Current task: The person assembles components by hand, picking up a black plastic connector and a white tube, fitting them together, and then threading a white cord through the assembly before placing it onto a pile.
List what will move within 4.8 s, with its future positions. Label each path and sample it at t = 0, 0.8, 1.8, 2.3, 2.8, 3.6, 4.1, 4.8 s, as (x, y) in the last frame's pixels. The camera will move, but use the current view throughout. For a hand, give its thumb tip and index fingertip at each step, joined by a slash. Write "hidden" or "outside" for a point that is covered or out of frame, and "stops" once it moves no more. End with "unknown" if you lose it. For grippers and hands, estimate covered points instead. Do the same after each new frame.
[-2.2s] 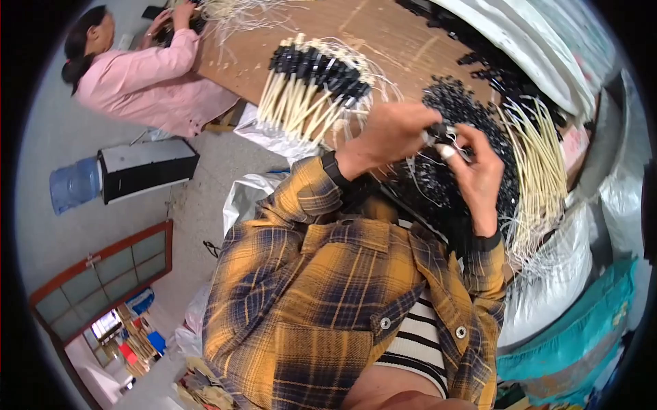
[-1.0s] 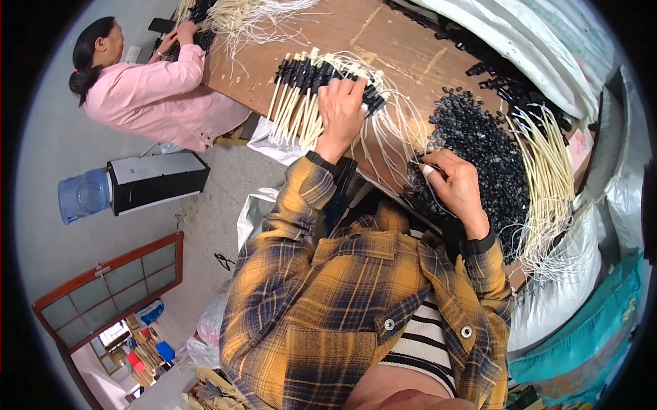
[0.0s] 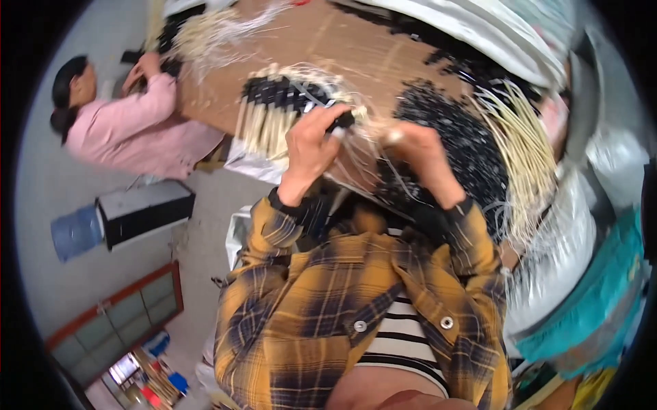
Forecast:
bunch of black plastic connectors: hidden hidden (411, 36) (429, 66) (417, 69) stops
cream tube with white cord: hidden hidden hidden (483, 133) (472, 121) (408, 143) (402, 129) (391, 130)
black plastic connector: hidden hidden hidden hidden (425, 102) (445, 152) (415, 129) (427, 138)
left hand: (332, 129)/(345, 107) (258, 103)/(245, 78) (449, 45)/(443, 27) (421, 76)/(440, 59) (417, 114)/(430, 97) (438, 165)/(455, 151) (413, 143)/(419, 130) (415, 146)/(435, 134)
right hand: (388, 132)/(385, 140) (329, 135)/(357, 103) (438, 157)/(439, 148) (501, 166)/(505, 155) (494, 154)/(496, 151) (459, 148)/(467, 152) (431, 162)/(436, 147) (438, 152)/(438, 142)

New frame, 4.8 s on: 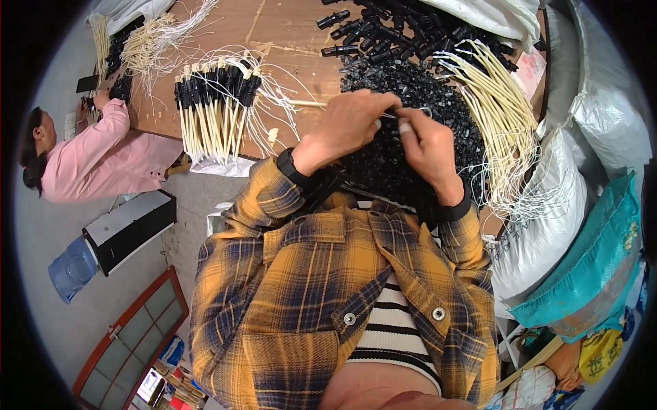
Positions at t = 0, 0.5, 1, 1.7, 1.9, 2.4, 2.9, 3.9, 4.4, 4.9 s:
cream tube with white cord: (344, 106) (339, 113) (355, 126) (365, 120) (369, 119) (363, 97) (362, 100) (334, 124) (217, 113) hidden
black plastic connector: (385, 109) (387, 123) (393, 133) (398, 130) (395, 127) (393, 118) (399, 120) (386, 126) (224, 84) hidden
small black plastic clip: hidden hidden hidden (339, 86) (366, 99) (395, 116) (390, 110) hidden hidden hidden
left hand: (373, 118)/(394, 103) (387, 122)/(390, 121) (295, 109)/(300, 106) (327, 84)/(339, 78) (359, 100)/(367, 96) (385, 115)/(392, 110) (380, 106)/(386, 103) (378, 128)/(384, 122) (238, 86)/(228, 75) (336, 61)/(343, 51)
right hand: (399, 122)/(397, 111) (401, 130)/(394, 119) (407, 134)/(404, 129) (408, 130)/(407, 130) (405, 124)/(404, 123) (404, 118)/(406, 117) (396, 121)/(399, 112) (395, 128)/(401, 120) (362, 156)/(356, 137) (495, 126)/(498, 118)

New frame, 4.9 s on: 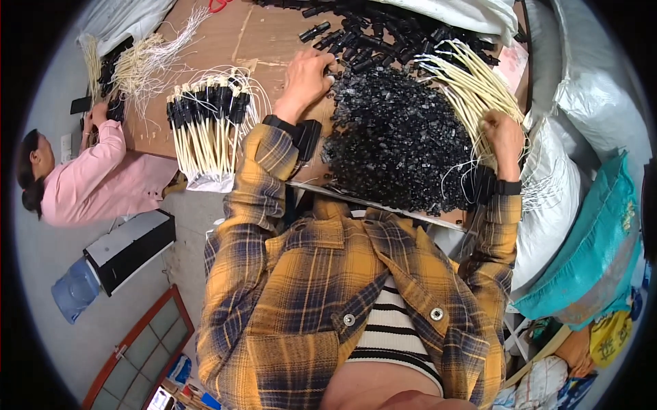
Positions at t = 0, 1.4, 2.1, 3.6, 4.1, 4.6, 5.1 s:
cream tube with white cord: (472, 100) (329, 116) (333, 126) (353, 140) (340, 128) (348, 124) (349, 131)
black plastic connector: (326, 70) (339, 103) (364, 122) (384, 138) (383, 123) stops
small black plastic clip: hidden hidden hidden (330, 86) (383, 118) stops
left hand: (325, 72)/(331, 62) (350, 111)/(350, 111) (351, 127)/(369, 111) (323, 86)/(329, 73) (378, 117)/(395, 88) (378, 119)/(384, 93) (375, 118)/(384, 109)
right hand: (484, 126)/(487, 117) (416, 142)/(416, 137) (389, 130)/(386, 122) (394, 131)/(391, 129) (387, 123)/(383, 125) stops

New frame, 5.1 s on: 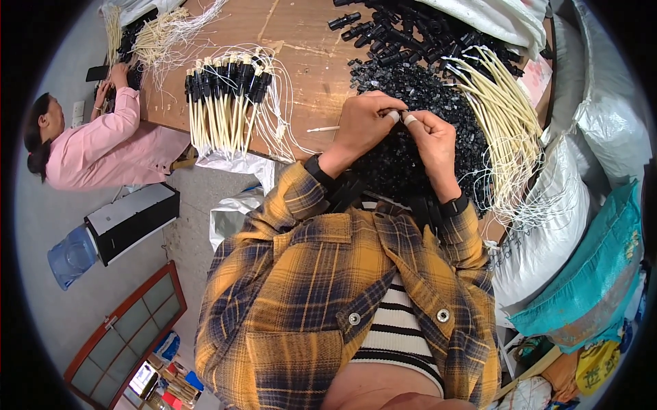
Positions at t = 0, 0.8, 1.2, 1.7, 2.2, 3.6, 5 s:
cream tube with white cord: (364, 123) (378, 129) (365, 120) (296, 104) hidden hidden hidden
black plastic connector: (403, 118) (410, 129) (396, 119) (320, 85) hidden hidden hidden
cream tube with white cord: hidden hidden hidden hidden hidden (375, 123) (355, 114)
black plastic connector: hidden hidden hidden hidden (364, 52) (409, 127) (396, 119)
left hand: (392, 112)/(402, 104) (397, 140)/(418, 118) (387, 124)/(398, 112) (317, 95)/(321, 78) (354, 56)/(367, 39) (397, 124)/(414, 110) (382, 121)/(399, 108)
right hand: (405, 120)/(402, 119) (432, 120)/(426, 113) (424, 134)/(417, 120) (418, 109)/(421, 96) (455, 111)/(459, 103) (427, 122)/(432, 108) (413, 126)/(411, 121)

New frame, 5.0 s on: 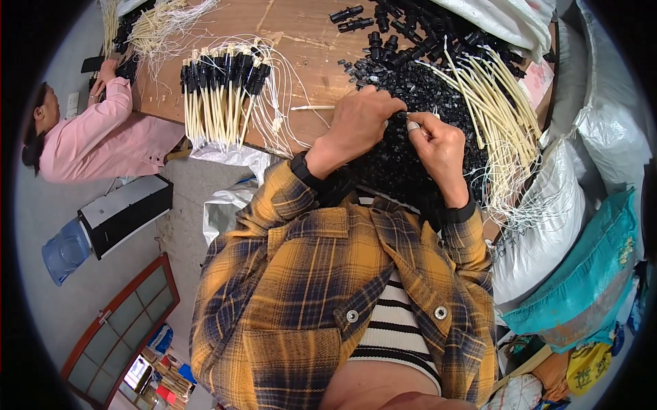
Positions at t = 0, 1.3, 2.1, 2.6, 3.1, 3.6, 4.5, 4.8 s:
cream tube with white cord: (354, 109) (352, 124) (368, 119) (359, 114) (368, 106) (360, 124) (268, 94) (212, 93)
black plastic connector: (396, 115) (379, 128) (403, 126) (407, 122) (401, 117) (394, 122) (296, 76) (219, 65)
small black plastic clip: hidden hidden (347, 62) (411, 117) (392, 110) hidden hidden hidden
left hand: (381, 117)/(400, 104) (379, 136)/(392, 109) (339, 65)/(350, 52) (402, 120)/(418, 114) (390, 111)/(396, 106) (387, 129)/(405, 112) (296, 78)/(295, 68) (246, 66)/(237, 50)
right hand: (413, 122)/(411, 117) (392, 138)/(392, 133) (416, 122)/(412, 121) (410, 122)/(404, 116) (401, 122)/(404, 113) (416, 126)/(412, 114) (399, 108)/(393, 97) (379, 124)/(381, 108)

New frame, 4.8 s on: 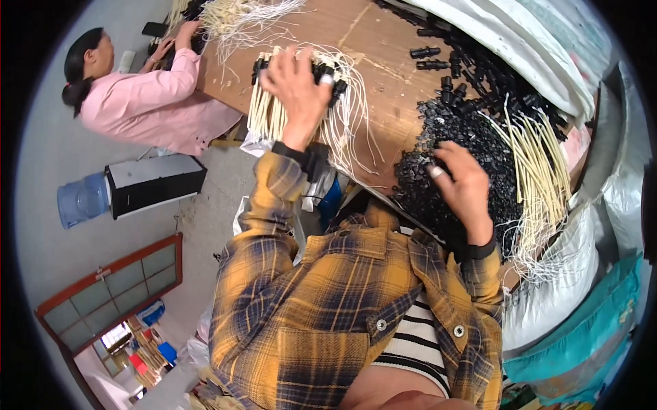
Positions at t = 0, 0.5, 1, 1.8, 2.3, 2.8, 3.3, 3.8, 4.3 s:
cream tube with white cord: hidden (509, 144) (487, 141) (471, 169) (432, 151) (422, 150) (420, 157) (427, 165) (433, 161)
black plastic connector: hidden (446, 92) (443, 123) (456, 155) (449, 147) (446, 154) (450, 162) (457, 174) (462, 172)
left hand: (325, 78)/(321, 60) (437, 93)/(439, 86) (437, 126)/(445, 111) (454, 159)/(462, 154) (450, 157)/(454, 149) (434, 156)/(452, 147) (441, 173)/(462, 161) (429, 114)/(437, 110) (432, 116)/(437, 115)
right hand: (439, 165)/(443, 152) (518, 169)/(522, 167) (501, 174)/(502, 169) (488, 174)/(501, 156) (454, 178)/(459, 164) (469, 170)/(470, 164) (455, 174)/(458, 168) (469, 173)/(465, 168) (471, 164)/(467, 168)

